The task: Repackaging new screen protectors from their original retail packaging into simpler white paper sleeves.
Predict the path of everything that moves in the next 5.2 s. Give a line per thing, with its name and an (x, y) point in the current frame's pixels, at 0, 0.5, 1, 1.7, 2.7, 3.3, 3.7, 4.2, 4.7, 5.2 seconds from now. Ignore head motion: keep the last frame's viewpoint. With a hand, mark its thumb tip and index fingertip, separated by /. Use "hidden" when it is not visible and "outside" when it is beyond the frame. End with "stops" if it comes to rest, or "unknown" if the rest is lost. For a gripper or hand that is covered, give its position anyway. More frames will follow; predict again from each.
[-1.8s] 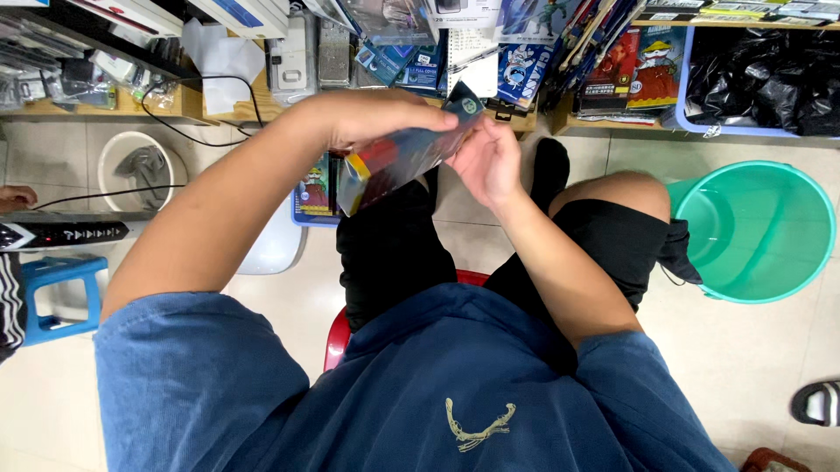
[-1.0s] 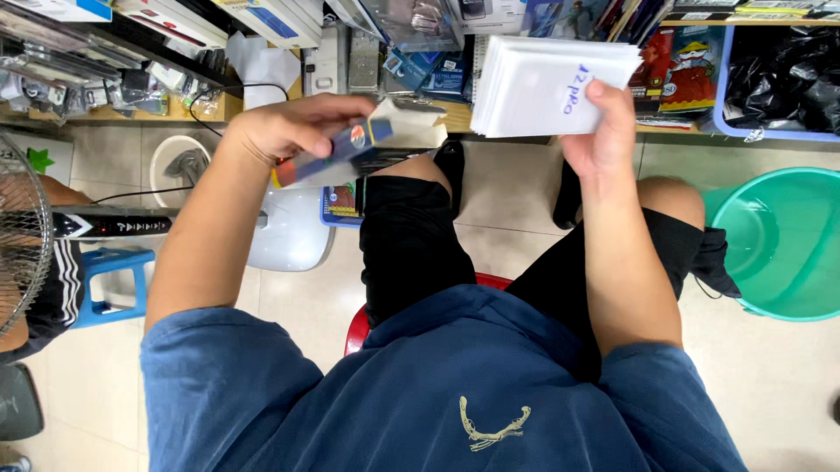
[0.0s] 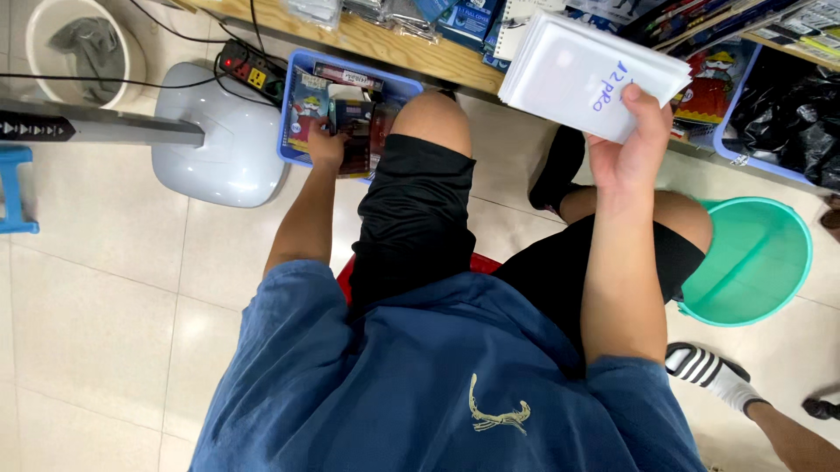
dark printed retail box: (350, 118) (382, 124) stops
stack of white paper sleeves: (591, 79) (568, 94) (608, 146) (618, 56) (615, 46) (605, 43) (593, 46) (565, 43) (330, 102) (371, 127)
white sleeve marked 12 Pro: hidden hidden hidden (630, 67) (644, 62) (635, 59) (638, 58) (639, 58) (629, 60) (585, 59)
left hand: (345, 135)/(326, 120) (366, 79)/(360, 68) (575, 172)/(596, 152) (576, 96)/(569, 54) (584, 53)/(579, 38) (585, 60)/(576, 32) (569, 55)/(556, 8) (560, 54)/(551, 19) (334, 109)/(327, 89) (368, 135)/(362, 126)
right hand: (625, 91)/(635, 59) (590, 99)/(603, 72) (606, 104)/(623, 76) (606, 76)/(619, 71) (625, 73)/(635, 62) (613, 71)/(626, 61) (621, 74)/(631, 57) (627, 79)/(633, 62) (619, 85)/(630, 59) (575, 81)/(584, 59)

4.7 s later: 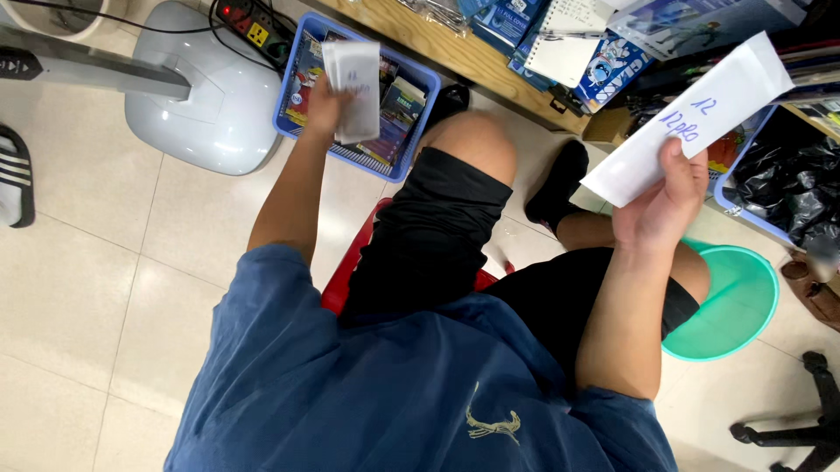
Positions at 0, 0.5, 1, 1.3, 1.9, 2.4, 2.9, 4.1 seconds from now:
stack of white paper sleeves: (352, 89) (383, 116) (412, 117) (412, 117) hidden hidden hidden hidden
white sleeve marked 12 Pro: (686, 121) (640, 107) (628, 115) (650, 130) (650, 121) (622, 176) (600, 212) (631, 134)
Weva glass screen protector: hidden hidden hidden hidden (711, 36) (692, 140) (716, 172) (636, 136)
left hand: (350, 93)/(345, 70) (376, 121)/(371, 110) (421, 57)/(419, 33) (678, 107)/(706, 93) (681, 77)/(715, 128) (659, 136)/(658, 181) (647, 185)/(635, 219) (646, 63)/(681, 101)
right hand: (672, 145)/(685, 117) (626, 129)/(637, 106) (609, 132)/(615, 115) (625, 151)/(629, 126) (594, 176)/(597, 153) (742, 151)/(725, 139) (793, 163)/(801, 166) (640, 176)/(682, 104)

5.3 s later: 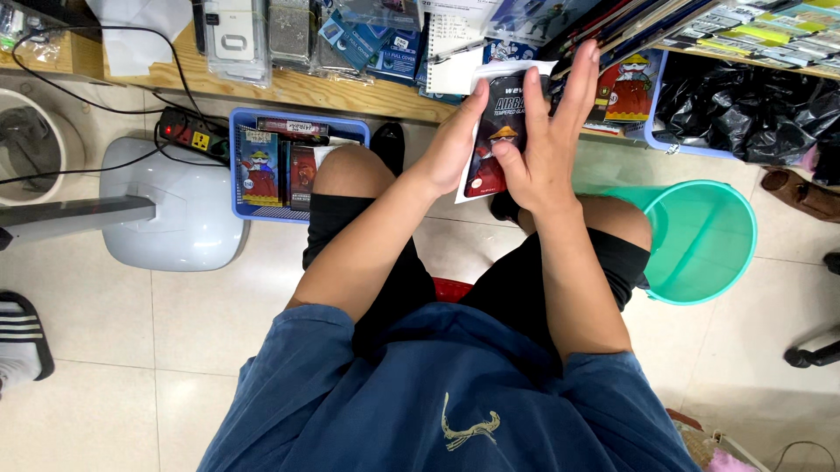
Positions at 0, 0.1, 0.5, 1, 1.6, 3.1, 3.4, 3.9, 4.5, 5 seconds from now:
white sleeve marked 12 Pro: (500, 131) (502, 132) (488, 122) (437, 110) (430, 109) (473, 107) (472, 107) (477, 102) (502, 88) (522, 111)
Weva glass screen protector: (504, 131) (506, 131) (495, 127) (452, 96) (435, 88) (615, 108) (602, 105) (579, 93) (608, 97) (636, 98)
left hand: (483, 82)/(522, 82) (485, 83)/(529, 75) (475, 73)/(515, 56) (413, 32)/(487, 47) (383, 26)/(466, 27) (483, 75)/(482, 63) (471, 72)/(473, 50) (476, 66)/(477, 42) (498, 88)/(478, 100) (502, 118)/(506, 119)
right hand: (501, 148)/(534, 75) (490, 159)/(517, 81) (471, 171)/(479, 98) (429, 212)/(421, 153) (467, 184)/(479, 117) (634, 139)/(581, 118) (623, 139)/(588, 104) (608, 120)/(573, 86) (560, 150)/(647, 86) (595, 131)/(685, 93)

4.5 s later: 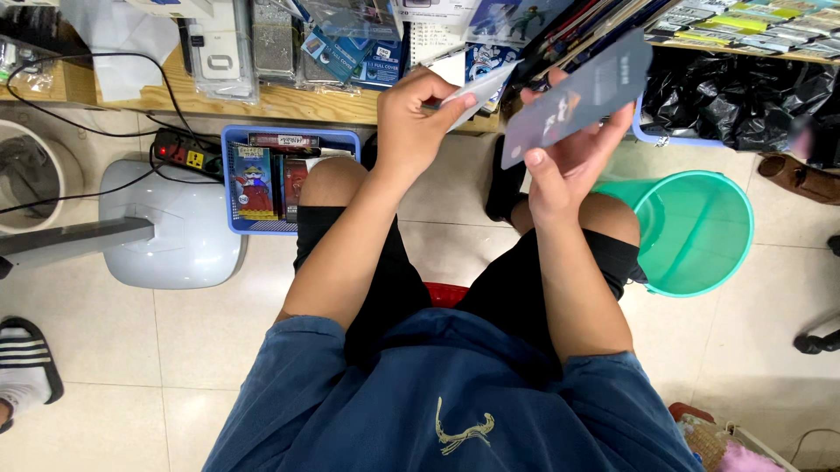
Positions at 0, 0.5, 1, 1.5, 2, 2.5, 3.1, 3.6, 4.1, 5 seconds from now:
white sleeve marked 12 Pro: (475, 96) (501, 117) (490, 139) (495, 146) (506, 166) (479, 193) (466, 176) (450, 145) (407, 104) (347, 55)
Weva glass screen protector: (577, 100) (606, 99) (559, 103) (578, 94) (572, 90) (548, 115) (504, 124) hidden hidden hidden
left hand: (472, 96)/(453, 109) (479, 124)/(482, 126) (501, 134)/(501, 134) (508, 140)/(501, 144) (513, 138)/(487, 157) (503, 143)/(505, 146) (485, 121)/(482, 121) (450, 75)/(450, 77) (410, 101)/(407, 102) (279, 114)/(279, 110)
right hand: (534, 155)/(615, 87) (567, 134)/(654, 91) (522, 112)/(655, 80) (526, 111)/(648, 95) (526, 105)/(646, 77) (609, 81)/(573, 75) (531, 105)/(507, 113) (458, 144)/(465, 135) (503, 102)/(497, 100) (472, 106)/(468, 99)

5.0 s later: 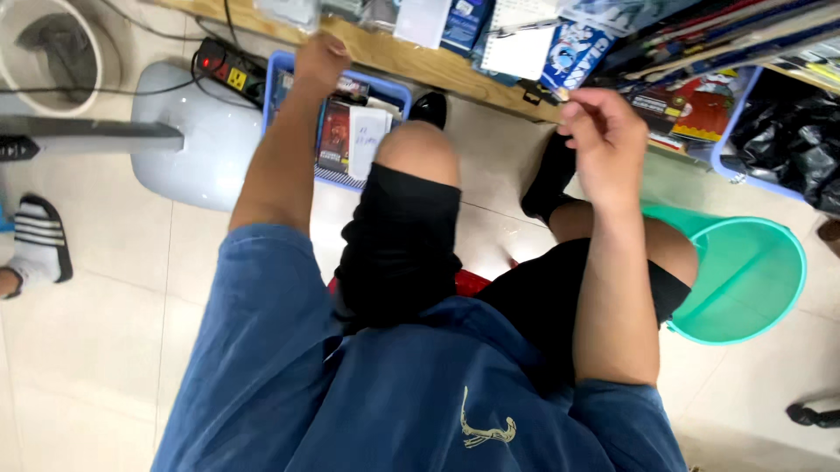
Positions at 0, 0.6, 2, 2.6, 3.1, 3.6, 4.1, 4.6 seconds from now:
white sleeve marked 12 Pro: hidden hidden (653, 93) (560, 127) (553, 126) (571, 116) (556, 108) (562, 110)
Weva glass screen protector: hidden hidden hidden hidden hidden (614, 28) (597, 18) (608, 24)
left hand: (343, 56)/(344, 51) (389, 157)/(352, 137) (584, 124)/(623, 64) (544, 74)/(609, 91) (539, 78)/(613, 56) (550, 78)/(637, 104) (531, 54)/(625, 79) (542, 72)/(627, 110)
right hand: (571, 106)/(569, 96) (544, 126)/(544, 116) (585, 168)/(567, 151) (547, 179)/(531, 146) (520, 182)/(512, 171) (536, 190)/(534, 152) (516, 188)/(515, 164) (519, 182)/(521, 167)

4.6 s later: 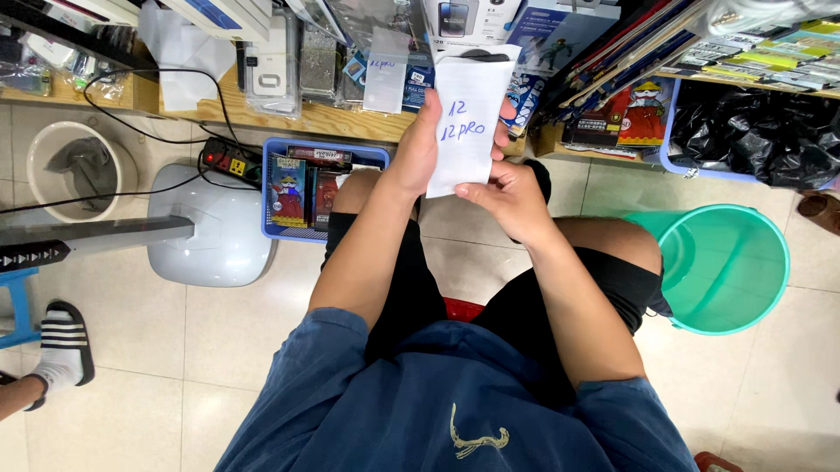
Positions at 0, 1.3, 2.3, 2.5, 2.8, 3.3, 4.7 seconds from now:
white sleeve marked 12 Pro: (467, 123) (526, 181) (508, 201) (508, 198) (513, 205) (499, 230) (477, 210)
Weva glass screen protector: (480, 55) (560, 126) (565, 144) (551, 150) (563, 145) (581, 156) (487, 154)
left hand: (426, 93)/(508, 111) (506, 186)/(497, 203) (519, 179)/(518, 188) (517, 156)/(507, 180) (512, 173)/(513, 190) (532, 172)/(562, 213) (477, 109)/(522, 93)
right hand: (457, 191)/(458, 179) (582, 135)/(581, 139) (592, 124)/(595, 131) (564, 136)/(567, 143) (592, 125)/(592, 129) (626, 125)/(631, 124) (518, 172)/(525, 102)

